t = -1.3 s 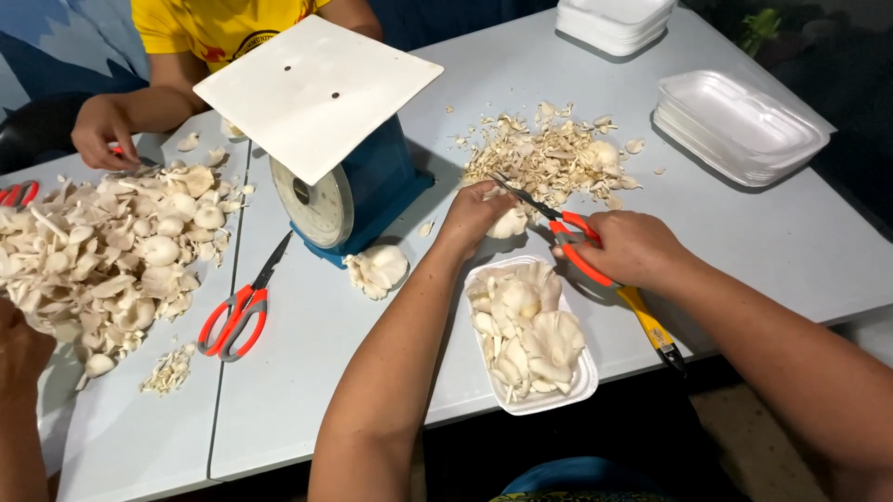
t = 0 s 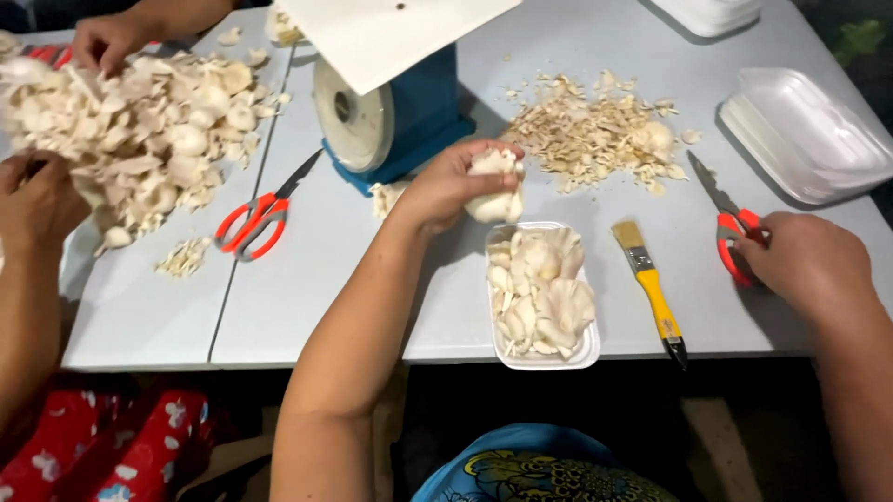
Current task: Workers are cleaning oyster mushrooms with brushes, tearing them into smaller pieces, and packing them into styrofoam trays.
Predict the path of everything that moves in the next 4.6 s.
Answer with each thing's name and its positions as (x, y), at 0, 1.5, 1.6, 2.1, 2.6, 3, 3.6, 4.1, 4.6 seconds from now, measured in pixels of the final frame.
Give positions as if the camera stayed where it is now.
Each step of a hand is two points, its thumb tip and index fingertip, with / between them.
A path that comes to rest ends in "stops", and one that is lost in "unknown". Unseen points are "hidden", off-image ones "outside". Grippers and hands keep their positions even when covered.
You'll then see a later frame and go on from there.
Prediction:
oyster mushroom cluster: (495, 187) (448, 197) (447, 196) (444, 206) (416, 202) (406, 245) (505, 220) (508, 217) (487, 213)
small oyster mushroom piece: hidden (553, 244) (575, 244) (571, 255) (558, 258) (543, 263) hidden hidden hidden
rounded oyster mushroom piece: hidden hidden hidden hidden hidden hidden (513, 231) (538, 221) (568, 287)
left hand: (518, 183)/(520, 159) (461, 183)/(468, 171) (460, 181)/(467, 170) (462, 193)/(465, 185) (434, 189)/(438, 179) (423, 240)/(426, 232) (517, 201)/(516, 188) (507, 226)/(519, 191) (491, 219)/(505, 189)
right hand: (739, 241)/(765, 253) (586, 259)/(586, 248) (605, 268)/(604, 260) (593, 284)/(589, 275) (580, 287)/(571, 273) (574, 278)/(569, 276) (518, 258)/(545, 212) (554, 226)/(559, 209) (580, 278)/(569, 265)

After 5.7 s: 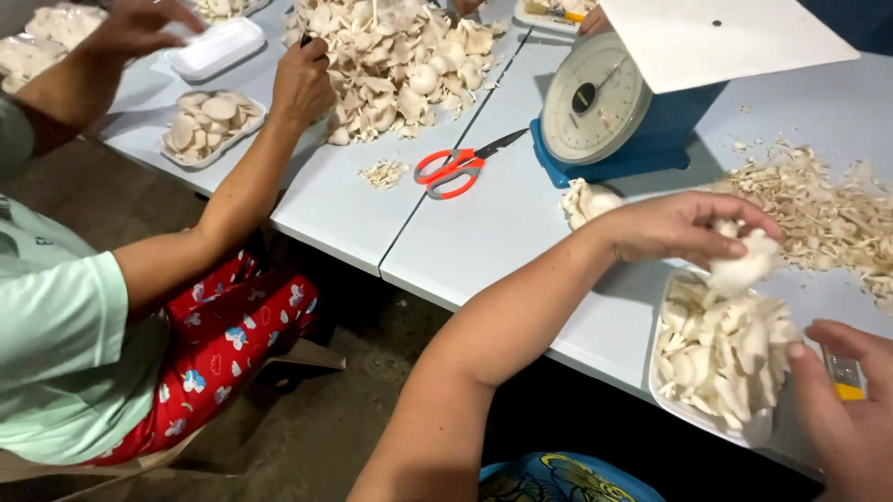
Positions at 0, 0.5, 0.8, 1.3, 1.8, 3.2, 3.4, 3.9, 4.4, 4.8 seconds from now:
oyster mushroom cluster: (741, 255) (764, 280) (758, 277) (729, 262) hidden (570, 244) stops
broad oyster mushroom piece: (744, 265) (787, 308) (787, 315) (849, 338) (836, 354) (757, 354) (757, 354) hidden hidden hidden
left hand: (743, 256)/(781, 238) (768, 305)/(801, 284) (768, 310)/(804, 293) (752, 294)/(781, 275) (688, 236)/(710, 234) (603, 312)/(610, 280) (661, 414)/(635, 344) (691, 414)/(660, 342) (677, 418)/(664, 344) (688, 420)/(671, 340)
right hand: (801, 351)/(814, 328) (775, 329)/(826, 304) (780, 328)/(835, 307) (842, 359)/outside (856, 368)/outside (776, 463)/(787, 421) (765, 464)/(778, 418) (756, 457)/(765, 404) (755, 456)/(769, 403) (746, 447)/(743, 406)

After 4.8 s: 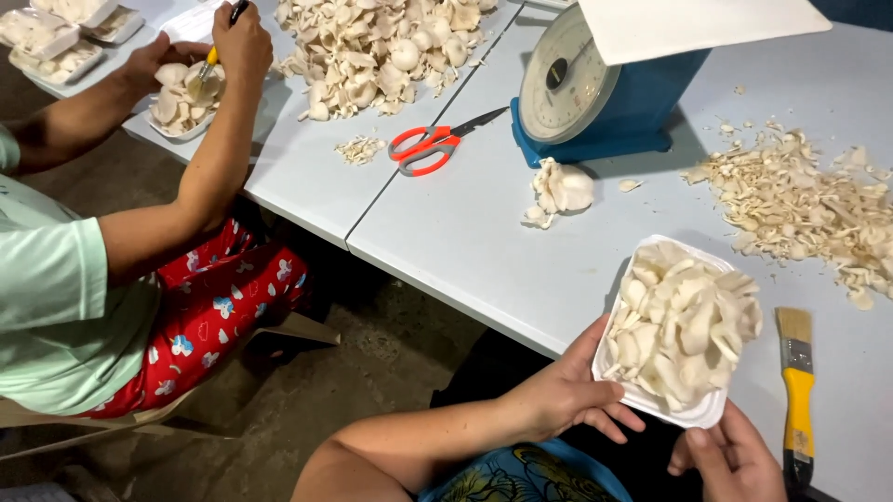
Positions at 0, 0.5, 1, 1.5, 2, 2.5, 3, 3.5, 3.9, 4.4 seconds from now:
styrofoam tray of mushrooms: (677, 329) (679, 329) (682, 331) (671, 332) (618, 341) (639, 356) (738, 242) (881, 77) outside outside
left hand: (627, 389)/(624, 314) (629, 397)/(622, 312) (632, 403)/(621, 316) (587, 331)/(638, 344) (548, 274)/(636, 291) (498, 239)/(576, 248) (491, 229)/(554, 232) (493, 232)/(551, 234) (500, 237)/(552, 237) (508, 237)/(558, 238)
right hand: (692, 421)/(697, 384) (683, 413)/(694, 375) (692, 417)/(701, 377) (697, 412)/(696, 376) (660, 412)/(656, 373) (693, 438)/(678, 390) unknown

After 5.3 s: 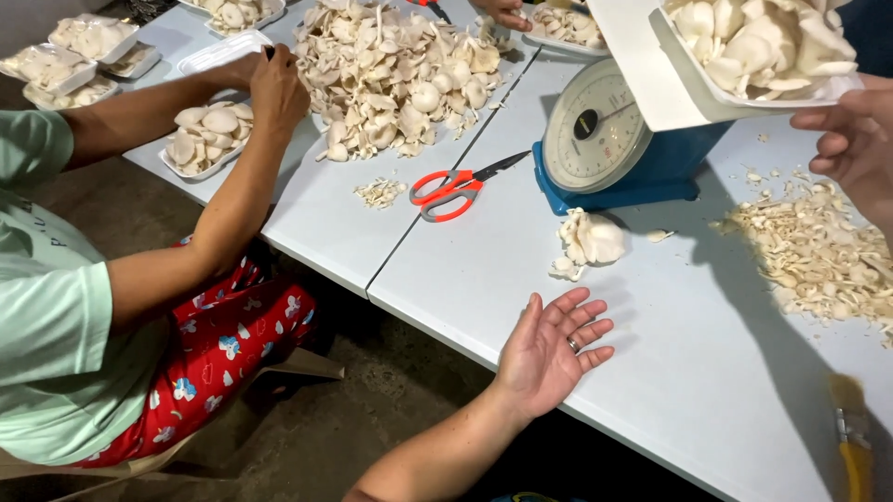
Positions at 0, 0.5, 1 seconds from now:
right hand: (845, 96)/(837, 71) (811, 116)/(830, 93) (779, 99)/(788, 101)

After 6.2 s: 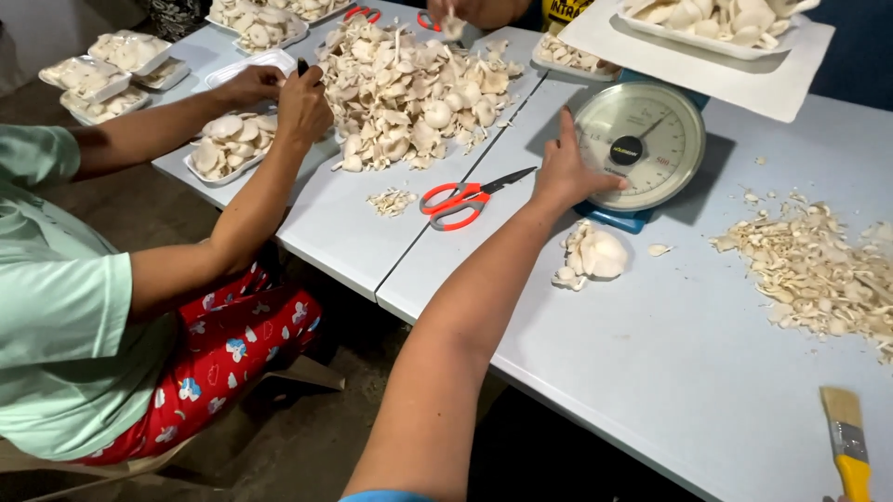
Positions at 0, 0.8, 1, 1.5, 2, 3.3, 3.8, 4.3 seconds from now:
yellow-handled brush: (851, 463) (851, 463) (851, 463) (851, 463) (851, 463) (851, 463) (871, 362) (892, 260)
tiny mushroom cap: (659, 250) (659, 250) (659, 250) (659, 250) (659, 250) (659, 250) (668, 236) (677, 222)
left hand: (629, 188)/(562, 108) (626, 179)/(570, 116) (589, 126)/(556, 113) (509, 128)/(518, 124) (545, 128)/(549, 129) (553, 131)/(563, 132) (669, 265)/(669, 267) (682, 231)/(692, 219)

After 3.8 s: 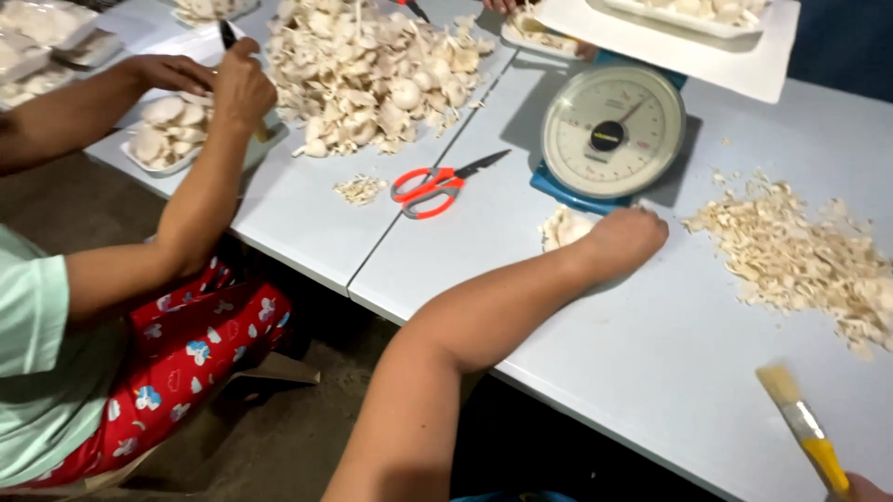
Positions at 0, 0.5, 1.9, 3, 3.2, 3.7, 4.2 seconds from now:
yellow-handled brush: (836, 329) (856, 231) (796, 255) (785, 252) (761, 253) (772, 252) (821, 246)
tiny mushroom cap: (645, 214) (655, 199) (685, 222) (678, 202) (679, 211) (671, 197) (681, 143)
left hand: (645, 242)/(645, 244) (659, 208)/(669, 196) (678, 222)/(689, 215) (665, 205)/(680, 198) (668, 212)/(686, 209) (661, 201)/(669, 196) (669, 151)/(668, 140)

